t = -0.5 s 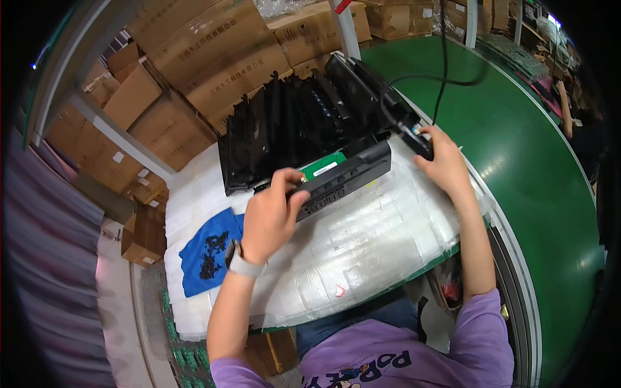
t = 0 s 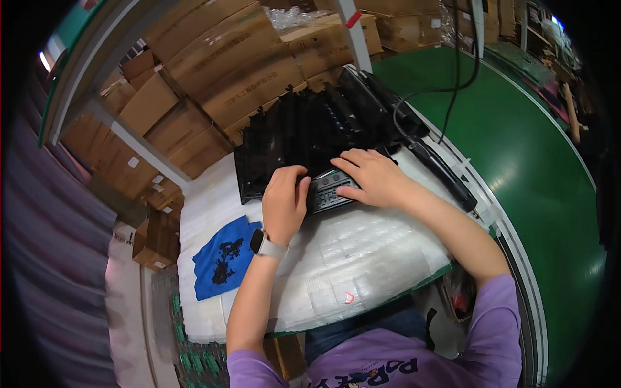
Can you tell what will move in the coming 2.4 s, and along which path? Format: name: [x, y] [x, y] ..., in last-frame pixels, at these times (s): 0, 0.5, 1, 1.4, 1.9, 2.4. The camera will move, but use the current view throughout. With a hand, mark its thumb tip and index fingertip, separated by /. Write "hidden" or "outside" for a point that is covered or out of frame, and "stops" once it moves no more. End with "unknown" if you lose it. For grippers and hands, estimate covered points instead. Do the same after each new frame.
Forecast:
stack of black plastic panels: [335, 187] [323, 208] [319, 223] [314, 237] [337, 232] [554, 211]
left hand: [306, 179]/[303, 173] [295, 215]/[276, 198] [295, 234]/[278, 210] [278, 230]/[265, 214] [252, 219]/[251, 219] [269, 218]/[268, 219]
right hand: [344, 190]/[340, 162] [336, 219]/[330, 176] [338, 228]/[321, 178] [344, 251]/[313, 199] [373, 258]/[356, 197] [563, 191]/[570, 166]

